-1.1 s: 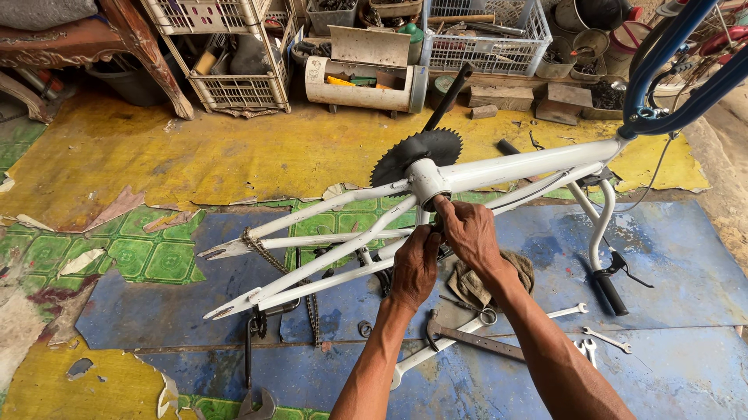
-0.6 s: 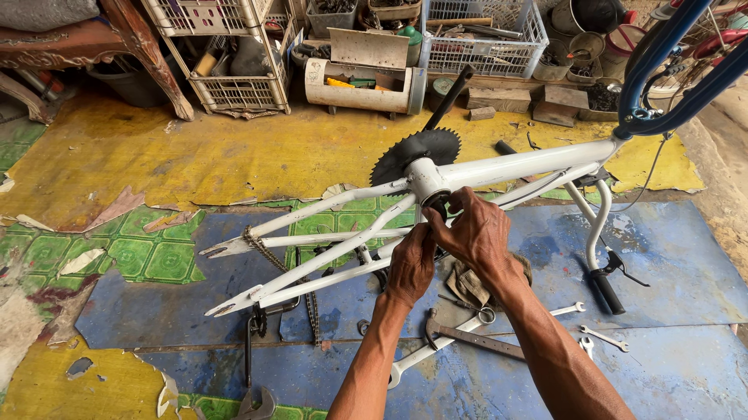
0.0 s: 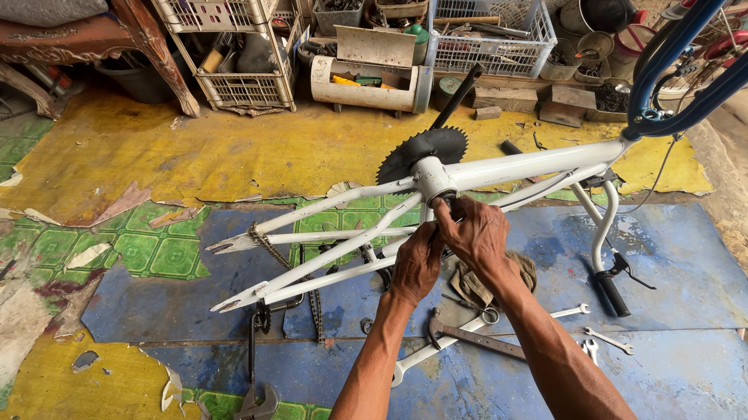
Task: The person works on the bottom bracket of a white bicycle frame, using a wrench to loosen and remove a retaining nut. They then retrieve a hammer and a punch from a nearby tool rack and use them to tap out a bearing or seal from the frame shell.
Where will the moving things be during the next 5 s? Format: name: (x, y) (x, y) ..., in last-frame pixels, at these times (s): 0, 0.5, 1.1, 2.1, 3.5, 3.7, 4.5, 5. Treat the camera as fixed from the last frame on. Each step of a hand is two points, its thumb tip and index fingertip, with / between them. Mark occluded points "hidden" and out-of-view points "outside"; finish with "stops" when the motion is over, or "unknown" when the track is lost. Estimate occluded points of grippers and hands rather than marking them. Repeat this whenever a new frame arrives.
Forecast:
right hand: (439, 203)/(455, 218) (433, 212)/(462, 203) (442, 199)/(449, 217) (435, 209)/(457, 210) (442, 195)/(452, 220) (436, 203)/(456, 218) (440, 195)/(452, 223) (432, 212)/(460, 206)

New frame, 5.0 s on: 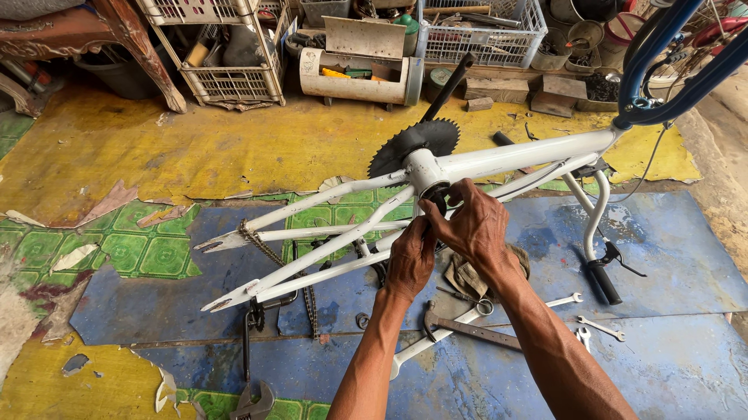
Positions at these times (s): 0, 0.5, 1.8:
right hand: (423, 206)/(452, 198) (431, 192)/(447, 210) (422, 206)/(450, 198)

